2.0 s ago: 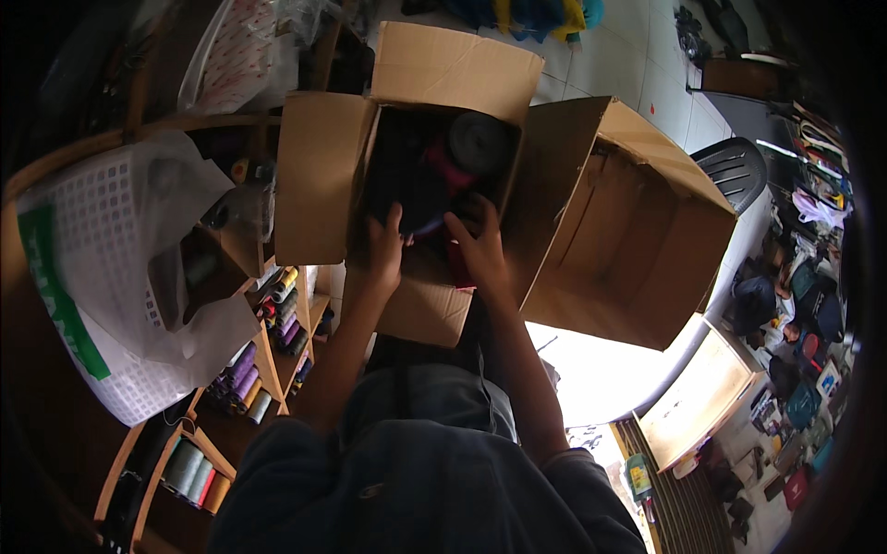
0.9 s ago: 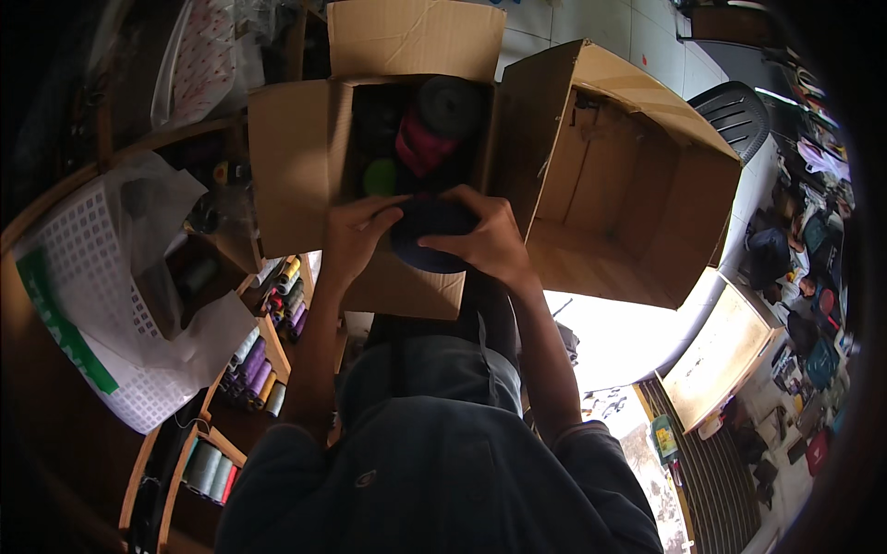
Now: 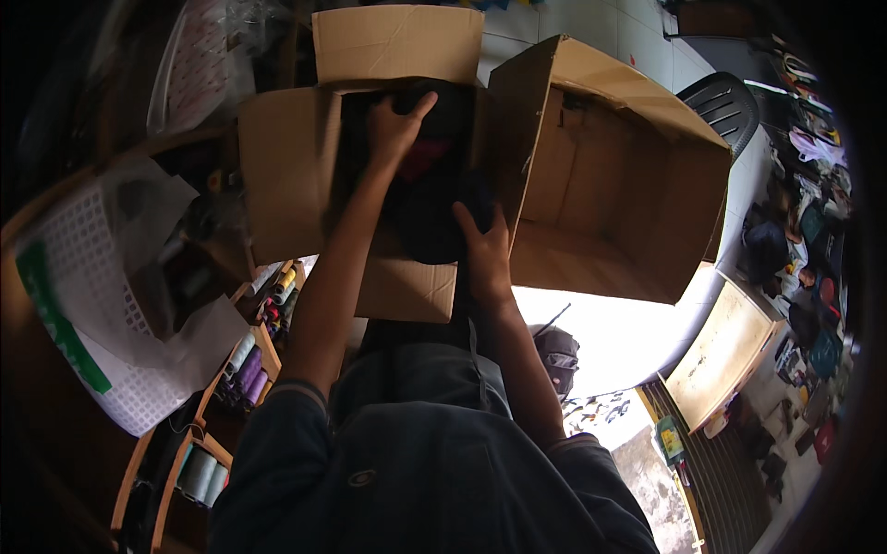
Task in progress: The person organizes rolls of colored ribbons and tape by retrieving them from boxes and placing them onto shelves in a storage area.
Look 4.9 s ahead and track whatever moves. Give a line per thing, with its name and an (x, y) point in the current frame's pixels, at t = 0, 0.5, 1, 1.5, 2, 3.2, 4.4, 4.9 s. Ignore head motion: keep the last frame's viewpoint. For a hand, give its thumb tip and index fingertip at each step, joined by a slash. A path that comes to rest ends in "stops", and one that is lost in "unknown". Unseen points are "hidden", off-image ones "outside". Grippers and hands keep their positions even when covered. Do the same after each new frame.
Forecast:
large navy webbing roll: (441, 219) (431, 216) (443, 262) (444, 277) (444, 270) (450, 291) hidden (428, 289)
black webbing roll: (434, 108) (360, 197) (287, 305) (333, 240) (372, 223) (435, 262) (459, 232) (425, 256)
left hand: (437, 96)/(406, 97) (380, 199)/(348, 168) (296, 340)/(282, 269) (351, 261)/(323, 188) (403, 271)/(356, 185) (435, 260)/(433, 218) (355, 276)/(353, 258) (422, 261)/(411, 204)
right hand: (458, 204)/(473, 190) (480, 191)/(455, 185) (446, 271)/(438, 208) (454, 258)/(446, 215) (460, 250)/(447, 223) (473, 265)/(459, 220) (485, 236)/(495, 191) (457, 265)/(459, 194)

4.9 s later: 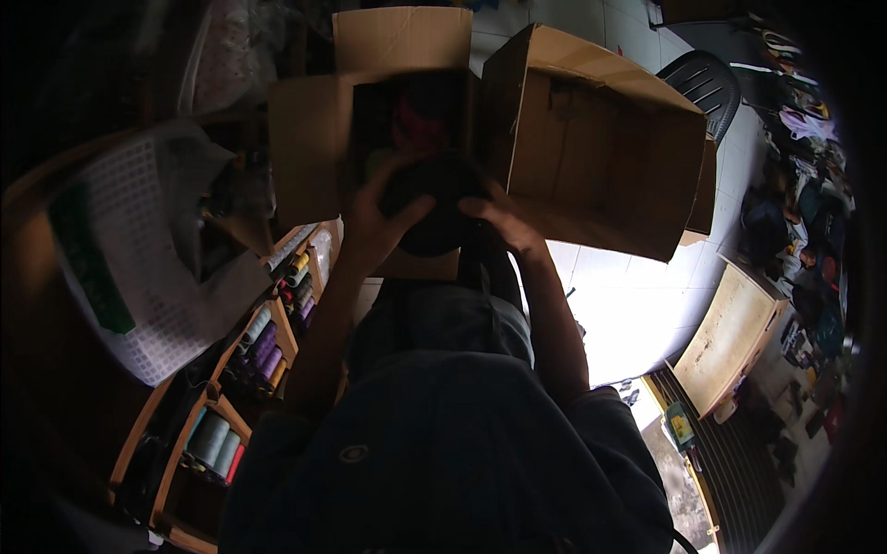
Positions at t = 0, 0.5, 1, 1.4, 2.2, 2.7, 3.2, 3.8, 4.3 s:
large navy webbing roll: (435, 235) (438, 235) (440, 235) (442, 235) hidden hidden (446, 248) (466, 259) (536, 298)
black webbing roll: (432, 198) (439, 234) (461, 221) (480, 222) hidden hidden (475, 257) (493, 267) (563, 305)
small gray-blue webbing roll: (434, 94) (434, 94) (430, 91) (427, 90) (434, 213) (464, 240) (504, 287) (522, 299) (585, 318)
pink satin ribbon roll: (417, 125) (417, 125) (417, 125) (417, 125) (417, 125) (417, 125) (419, 109) (394, 128) (391, 307)
left hand: (430, 201)/(420, 157) (419, 231)/(432, 201) (446, 147)/(460, 156) (447, 101)/(399, 83) (427, 209)/(415, 168) (435, 207)/(429, 156) (418, 93)/(431, 92) (390, 133)/(367, 115) (347, 345)/(308, 258)
right hand: (459, 207)/(459, 158) (502, 205)/(445, 188) (487, 233)/(475, 194) (505, 229)/(487, 205) (460, 235)/(466, 194) (482, 266)/(479, 203) (526, 307)/(509, 228) (528, 313)/(528, 246) (590, 339)/(584, 286)

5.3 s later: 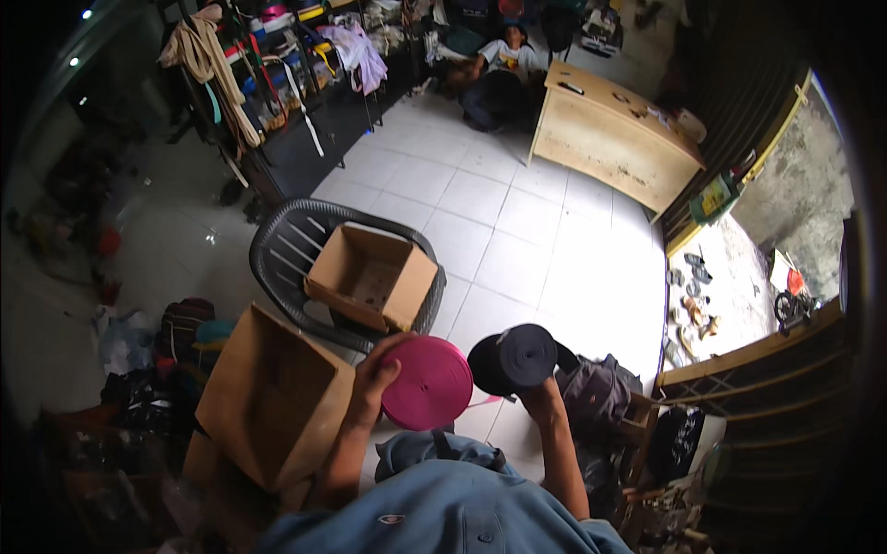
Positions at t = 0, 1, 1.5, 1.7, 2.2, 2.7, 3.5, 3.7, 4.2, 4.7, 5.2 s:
large navy webbing roll: (485, 366) (499, 156) (451, 112) (430, 96) (382, 77) (346, 63) (303, 66) stops
black webbing roll: (502, 360) (509, 150) (459, 107) (438, 92) (388, 72) (350, 59) (308, 61) stops
small gray-blue webbing roll: (527, 355) (521, 142) (471, 101) (449, 85) (393, 67) (355, 53) (312, 56) (310, 59) stops
pink satin ribbon roll: (425, 382) (421, 132) (365, 98) (352, 76) (295, 36) (220, 2) outside (171, 1) outside outside outside
left hand: (400, 362)/(410, 335) (405, 127)/(401, 131) (350, 95)/(347, 97) (338, 74)/(338, 74) (288, 40)/(290, 36) (221, 1)/(216, 3) outside outside/(166, 1) outside outside outside
right hand: (535, 369)/(522, 350) (540, 144)/(519, 147) (482, 100)/(470, 103) (459, 84)/(449, 88) (403, 64)/(393, 69) (358, 50)/(349, 59) (315, 50)/(306, 63) (315, 53)/(304, 65) unknown

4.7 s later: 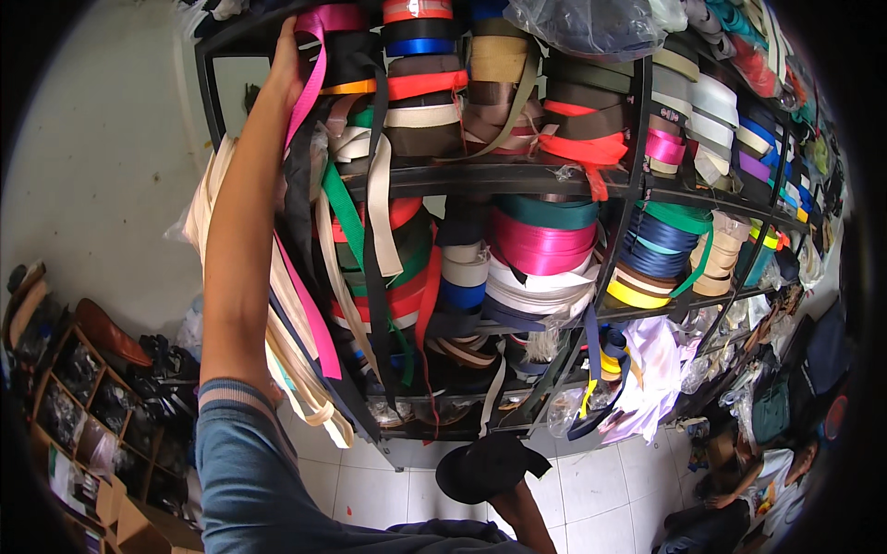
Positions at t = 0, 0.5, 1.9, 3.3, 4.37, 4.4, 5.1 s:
large navy webbing roll: (459, 474) (458, 473) hidden hidden hidden hidden (698, 429)
black webbing roll: (480, 468) (478, 467) hidden hidden hidden hidden (708, 423)
small gray-blue webbing roll: (500, 460) (498, 459) hidden (511, 513) (650, 444) (652, 442) (751, 369)
left hand: (297, 16)/(325, 26) (308, 8)/(312, 29) (271, 27)/(281, 38) (495, 484)/(510, 491) (654, 466)/(662, 419) (655, 462)/(663, 416) (736, 397)/(741, 360)

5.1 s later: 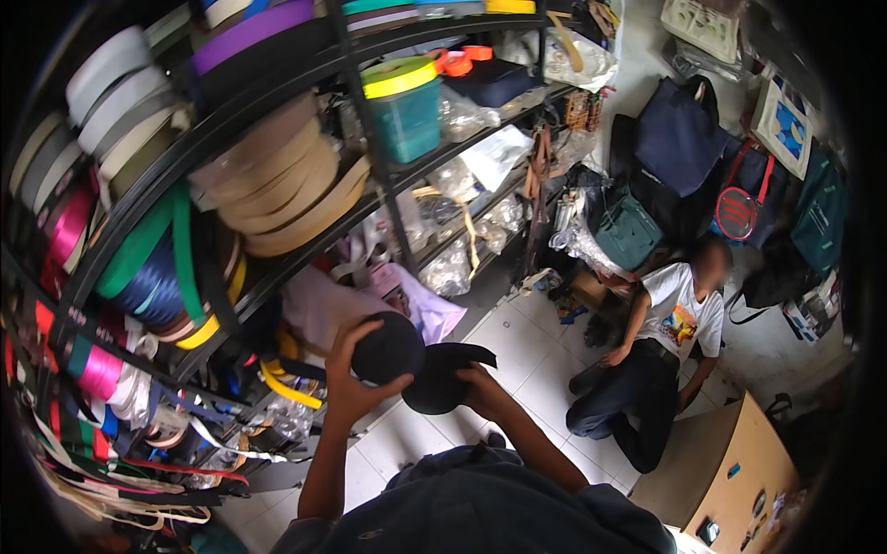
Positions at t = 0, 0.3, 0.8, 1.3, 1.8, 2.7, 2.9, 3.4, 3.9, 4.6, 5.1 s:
large navy webbing roll: (430, 391) (505, 335) (555, 239) (555, 204) (555, 200) (560, 192) (567, 182) (570, 144) (566, 94) (529, 58) (517, 61)
black webbing roll: (446, 374) (522, 322) (572, 230) (565, 193) (561, 189) (564, 181) (579, 152) (582, 95) (527, 52) (508, 52) (498, 51)
small gray-blue webbing roll: (385, 348) (477, 193) (553, 51) (525, 59) (488, 74) (504, 69) stops
left hand: (408, 376)/(380, 325) (495, 221)/(475, 173) (555, 62)/(543, 36) (535, 64)/(517, 44) (498, 74)/(475, 58) (552, 77)/(532, 63) (589, 148)/(574, 115) (586, 106)/(573, 80) (531, 67)/(522, 39) (514, 65)/(499, 53) (514, 72)/(501, 54)
right hand: (456, 371)/(444, 357) (539, 321)/(522, 311) (586, 228)/(572, 224) (575, 190)/(564, 187) (570, 182)/(556, 182) (575, 175)/(562, 176) (574, 159)/(559, 161) (586, 136)/(561, 121) (575, 93)/(571, 77) (517, 67)/(520, 40) (519, 74)/(521, 45)

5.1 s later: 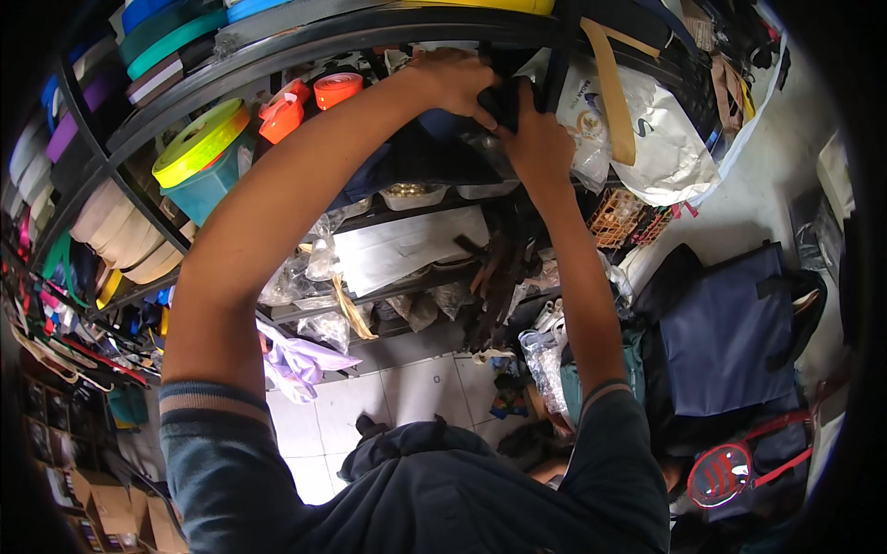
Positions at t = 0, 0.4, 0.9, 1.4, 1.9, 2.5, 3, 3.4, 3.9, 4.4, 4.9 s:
left hand: (487, 122)/(490, 83) (487, 117)/(501, 66) (269, 347)/(254, 309) (200, 523)/(187, 514) outside outside unknown
right hand: (499, 128)/(526, 77) (510, 145)/(545, 98) (410, 270)/(410, 238) (190, 489)/(174, 461) (152, 537)/(151, 528) outside outside unknown

